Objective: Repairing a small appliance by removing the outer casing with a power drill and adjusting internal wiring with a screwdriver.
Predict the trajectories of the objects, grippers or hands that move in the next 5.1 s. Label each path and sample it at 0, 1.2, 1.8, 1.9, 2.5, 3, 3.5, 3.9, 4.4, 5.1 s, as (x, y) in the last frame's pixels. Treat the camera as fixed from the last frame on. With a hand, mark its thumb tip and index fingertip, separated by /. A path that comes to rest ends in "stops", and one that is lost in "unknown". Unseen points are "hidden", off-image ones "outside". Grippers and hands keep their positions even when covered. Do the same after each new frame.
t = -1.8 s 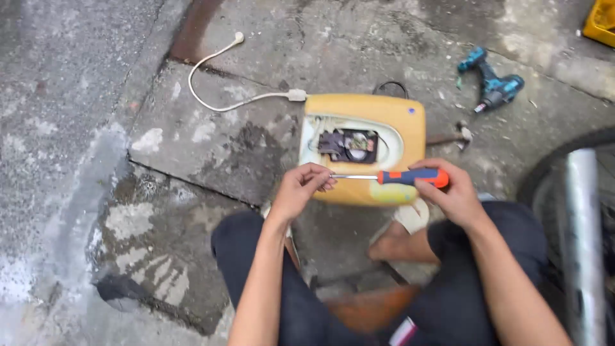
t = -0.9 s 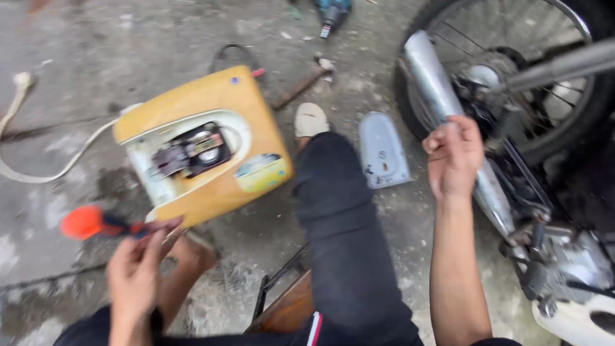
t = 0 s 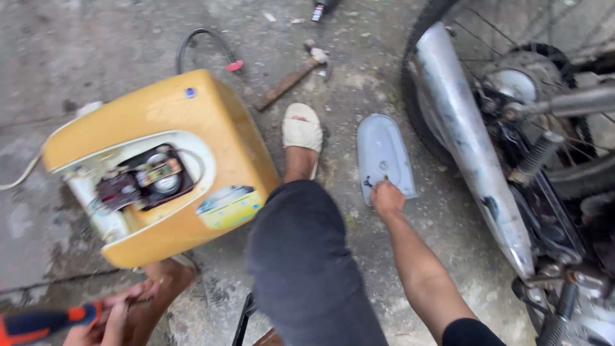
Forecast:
orange and blue screwdriver: (72, 315) outside outside outside outside outside outside outside outside outside
small metal screw: (386, 179) outside outside outside outside outside hidden hidden hidden outside
left hand: (150, 242)/(165, 237) outside outside outside outside outside outside outside outside outside
right hand: (377, 192)/(376, 193) outside outside outside outside outside outside outside outside outside

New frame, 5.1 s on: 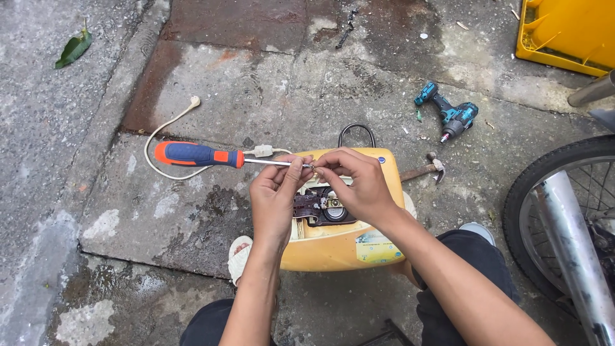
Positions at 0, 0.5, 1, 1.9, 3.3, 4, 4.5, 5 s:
orange and blue screwdriver: (229, 158) (227, 156) (234, 159) (292, 168) (293, 186) stops
left hand: (299, 162)/(302, 158) (301, 170)/(303, 167) (303, 172)/(302, 172) (294, 191)/(299, 190) (303, 195)/(286, 164) (301, 190)/(293, 172) stops
right hand: (322, 170)/(316, 166) (318, 176)/(319, 170) (313, 177)/(317, 169) (284, 165)/(277, 148) (290, 190)/(295, 174) (286, 182)/(298, 170) (286, 190)/(290, 168) (288, 193)/(292, 169)

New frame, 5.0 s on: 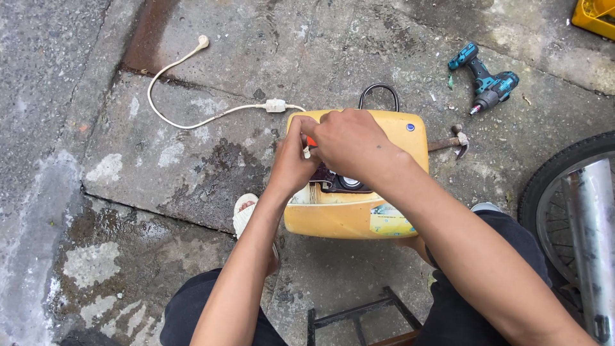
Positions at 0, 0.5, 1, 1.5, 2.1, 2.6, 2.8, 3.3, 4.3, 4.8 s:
left hand: (322, 155)/(315, 130) (320, 156)/(312, 130) (323, 155)/(315, 129) (324, 153)/(310, 130) (320, 158)/(309, 133) (319, 159)/(312, 130) (319, 159)/(312, 133) (314, 156)/(312, 131) (306, 183)/(309, 161) (310, 175)/(310, 160)
right hand: (308, 152)/(314, 126) (313, 153)/(318, 128) (315, 154)/(324, 133) (310, 151)/(322, 131) (309, 150)/(327, 141) (315, 152)/(319, 134) (308, 153)/(319, 132) (304, 143)/(325, 136) (308, 148)/(324, 132) (316, 157)/(312, 143)

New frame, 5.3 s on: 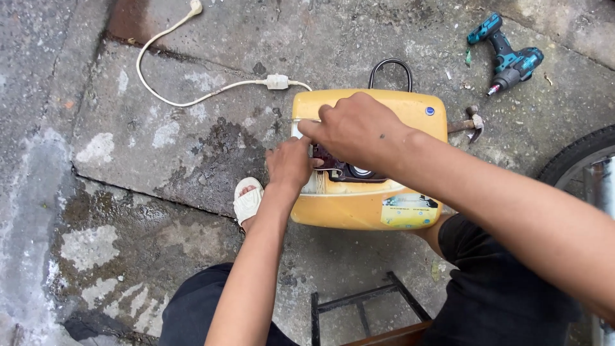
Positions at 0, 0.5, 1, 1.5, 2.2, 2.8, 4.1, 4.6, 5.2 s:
orange and blue screwdriver: hidden hidden hidden hidden (329, 128) (480, 135) (495, 269) (490, 258) (492, 258)
left hand: (319, 165)/(315, 149) (318, 164)/(313, 148) (317, 162)/(312, 153) (320, 165)/(314, 150) (325, 170)/(316, 149) (294, 162)/(293, 157) (322, 192)/(323, 159) (310, 189)/(310, 157) (315, 192)/(312, 159)
right hand: (329, 129)/(324, 126) (320, 129)/(318, 128) (315, 121)/(316, 118) (320, 129)/(318, 129) (346, 139)/(349, 121) (489, 149)/(508, 141) (479, 269)/(486, 273) (486, 263)/(488, 262) (487, 263)/(492, 261)

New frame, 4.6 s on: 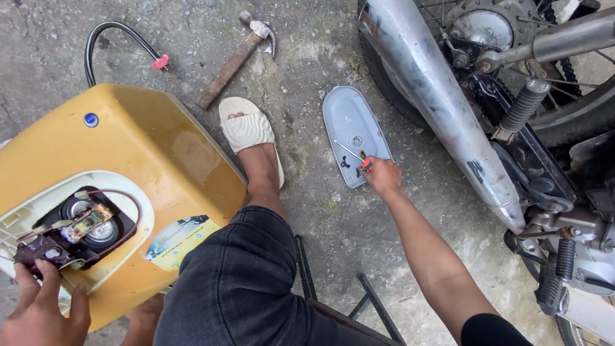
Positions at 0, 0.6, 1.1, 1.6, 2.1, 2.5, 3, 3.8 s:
orange and blue screwdriver: (365, 163) (367, 162) (377, 158) (365, 159) (361, 157) (361, 158) (359, 160) (352, 161)
right hand: (364, 171)/(366, 168) (364, 172)/(368, 165) (371, 169)/(375, 163) (367, 172)/(367, 165) (361, 176)/(363, 165) (353, 179)/(364, 166) (357, 176)/(362, 164) (352, 173)/(355, 166)

